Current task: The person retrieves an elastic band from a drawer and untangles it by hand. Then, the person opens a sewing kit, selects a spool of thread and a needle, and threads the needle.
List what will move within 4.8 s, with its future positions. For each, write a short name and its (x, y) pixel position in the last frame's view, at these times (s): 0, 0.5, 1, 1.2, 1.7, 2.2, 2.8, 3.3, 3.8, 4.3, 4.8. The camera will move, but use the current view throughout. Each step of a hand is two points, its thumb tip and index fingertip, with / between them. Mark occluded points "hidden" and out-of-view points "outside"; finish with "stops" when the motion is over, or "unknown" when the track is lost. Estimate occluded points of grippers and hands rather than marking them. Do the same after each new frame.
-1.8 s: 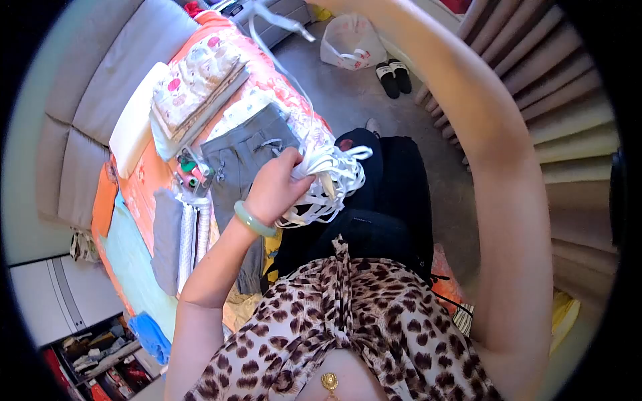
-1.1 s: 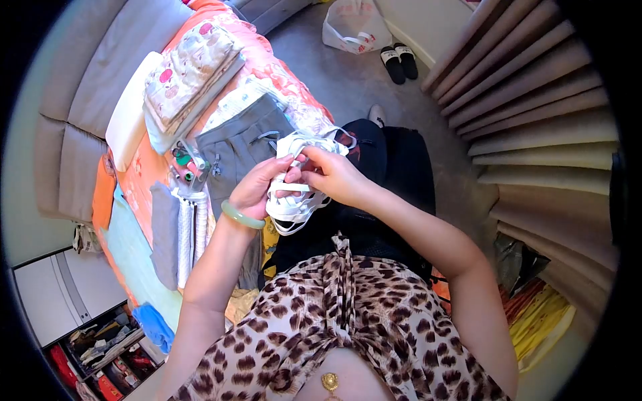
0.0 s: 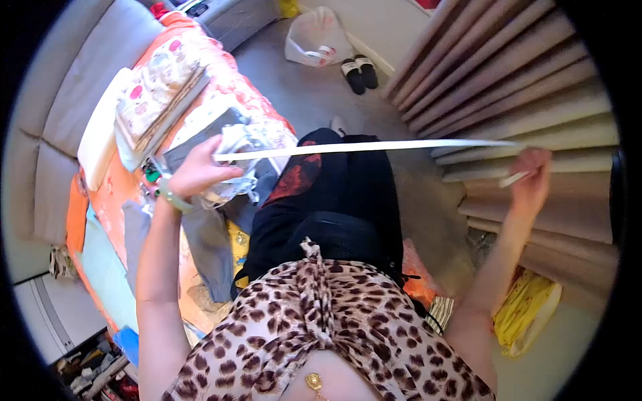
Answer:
white elastic band bundle: (241, 160) (262, 184) (266, 167) (270, 173) (277, 174) (272, 184) (268, 179) (244, 162) (275, 191) (271, 171) (274, 175)
left hand: (240, 165)/(235, 145) (248, 137)/(283, 170) (256, 137)/(284, 146) (287, 165)/(284, 148) (292, 198)/(299, 184) (281, 198)/(289, 177) (269, 170)/(264, 160) (250, 157)/(246, 143) (296, 203)/(301, 192) (278, 168)/(274, 152) (278, 174)/(253, 142)
right hand: (547, 155)/(543, 159) outside (278, 164)/(270, 164) (279, 163)/(268, 158) (277, 177)/(258, 166) (278, 176)/(274, 172) (353, 213)/(364, 207) (577, 152)/(571, 171) outside (285, 179)/(274, 169) (275, 174)/(262, 151)

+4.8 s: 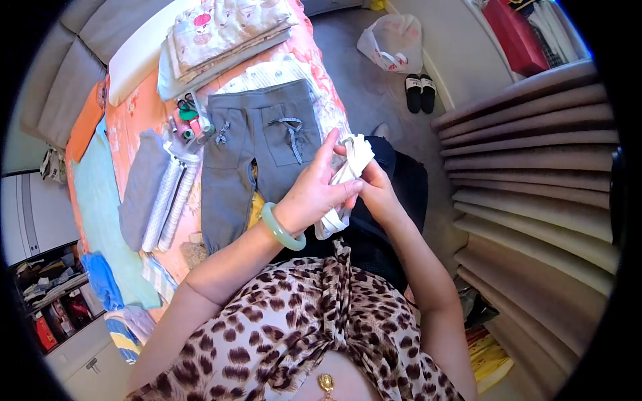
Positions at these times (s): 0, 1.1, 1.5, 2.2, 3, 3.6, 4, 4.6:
white elastic band bundle: (346, 178) (375, 207) (274, 142) (337, 172) (267, 200) (174, 191) (134, 197) (141, 258)
left hand: (359, 184)/(335, 134) (283, 150)/(307, 109) (231, 100)/(262, 57) (315, 155)/(339, 117) (226, 193)/(244, 183) (98, 195)/(110, 216) (51, 209)/(58, 212) (111, 262)/(114, 261)
right hand: (345, 177)/(339, 147) (556, 255)/(556, 240) (526, 244)/(526, 237) (361, 157)/(346, 106) (387, 152)/(384, 139) (327, 204)/(317, 186) (285, 166)/(280, 163) (379, 112)/(375, 114)

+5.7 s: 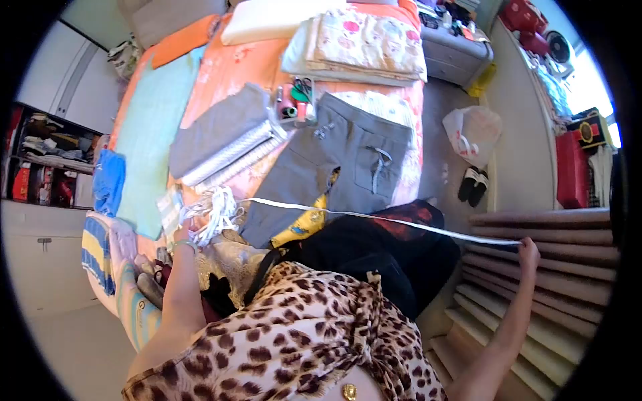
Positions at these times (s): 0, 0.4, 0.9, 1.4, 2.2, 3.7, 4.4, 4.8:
white elastic band bundle: (216, 214) (210, 216) (201, 204) (212, 200) stops
black-handled scissors: (304, 90) (304, 90) (304, 90) (304, 90) (365, 133) (386, 48) stops
round green needle case: (300, 94) (300, 94) (300, 94) (300, 94) (300, 94) (306, 87) (336, 67) (368, 41)
left hand: (187, 217)/(191, 223) (330, 178)/(333, 144) (287, 191)/(286, 200) (282, 104)/(284, 97) (349, 125)/(355, 118) (306, 121)/(307, 113) (308, 125)/(309, 115) (306, 127)/(309, 115)
right hand: (521, 244)/(523, 242) (457, 230)/(457, 227) (437, 227)/(430, 234) (399, 179)/(397, 171) (393, 133)/(373, 138) (311, 83)/(314, 82) (342, 61)/(342, 62) (372, 42)/(369, 44)

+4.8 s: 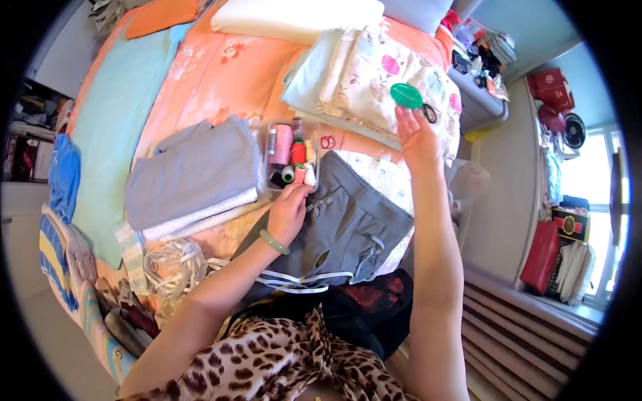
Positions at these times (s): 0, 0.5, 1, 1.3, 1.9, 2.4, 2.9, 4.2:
clear plastic sewing box: (292, 155) (293, 152) (363, 227) (352, 247) (353, 246) (350, 243) (349, 242) (354, 247)
cream thread spool: (311, 151) (313, 153) (374, 241) (358, 261) (354, 258) (354, 258) (354, 258) (356, 235)
length of red thread: (328, 142) (328, 142) (386, 255) (365, 274) (359, 269) stops
left hand: (302, 200)/(310, 188) (305, 199)/(303, 188) (329, 263)/(329, 260) (318, 272)/(319, 270) (345, 256)/(351, 250) (347, 252)/(353, 247) (345, 248)/(349, 242) (354, 248)/(361, 233)
right hand: (419, 114)/(410, 110) (391, 205)/(385, 200) (413, 281)/(410, 273) (398, 295)/(396, 287) (383, 266)/(382, 260) (377, 262)/(376, 259) (373, 269)/(374, 266) (401, 263)/(397, 256)

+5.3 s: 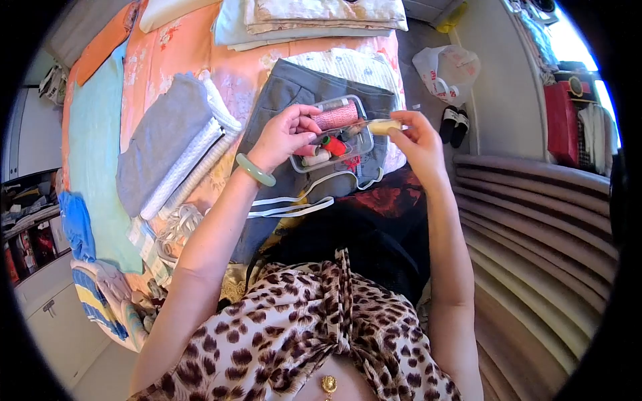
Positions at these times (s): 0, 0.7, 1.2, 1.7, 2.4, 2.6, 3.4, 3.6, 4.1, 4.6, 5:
clear plastic sewing box: (330, 134) (331, 135) (312, 137) (266, 143) (261, 138) (274, 146) (315, 174) stops
cream thread spool: (384, 127) (481, 142) (475, 100) (349, 86) (350, 108) stops
length of red thread: (351, 162) (351, 162) (351, 162) (351, 162) (312, 159) (369, 158) (372, 183) (361, 184) (352, 179) (359, 187) (385, 174)
sewing needle: hidden hidden hidden hidden hidden hidden hidden (368, 182) (360, 177) (362, 198) (356, 204)
left hand: (313, 136)/(319, 114) (300, 118)/(303, 102) (271, 119)/(275, 113) (224, 136)/(226, 130) (221, 137)/(224, 133) (230, 142)/(233, 139) (373, 186)/(375, 178) (364, 182)/(361, 180) (354, 176)/(351, 177) (360, 199)/(357, 196) (352, 198)/(349, 196)
right hand: (391, 132)/(394, 116) (489, 154)/(479, 138) (487, 113)/(477, 100) (360, 87)/(360, 81) (330, 158)/(330, 155) (375, 161)/(373, 161) (385, 183)/(379, 188) (383, 184)/(377, 188) (397, 182)/(396, 168) (384, 193)/(386, 189) (428, 166)/(423, 165)

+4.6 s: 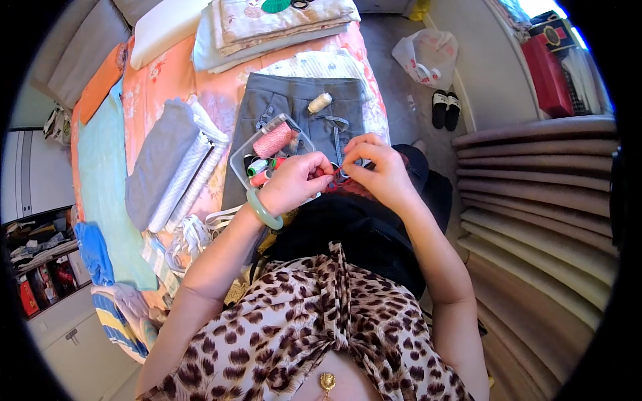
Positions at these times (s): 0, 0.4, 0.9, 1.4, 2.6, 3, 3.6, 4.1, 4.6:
length of red thread: (333, 170) (359, 155) (408, 130) (434, 133) hidden hidden hidden hidden hidden
sewing needle: (333, 177) (330, 185) (310, 160) (310, 155) (321, 132) (323, 137) (269, 110) (247, 102) (245, 103)
left hand: (331, 178)/(329, 176) (325, 180)/(323, 179) (303, 161)/(303, 162) (300, 151)/(300, 152) (312, 132)/(311, 135) (315, 136)/(315, 137) (259, 113)/(262, 111) (239, 104)/(242, 104) (237, 106)/(240, 106)
right hand: (350, 167)/(352, 163) (393, 135)/(389, 135) (432, 128)/(425, 129) (457, 134)/(451, 134) (484, 131)/(489, 120) (338, 143)/(339, 133) (381, 137)/(377, 139) (384, 146)/(380, 150) (312, 119)/(312, 111)

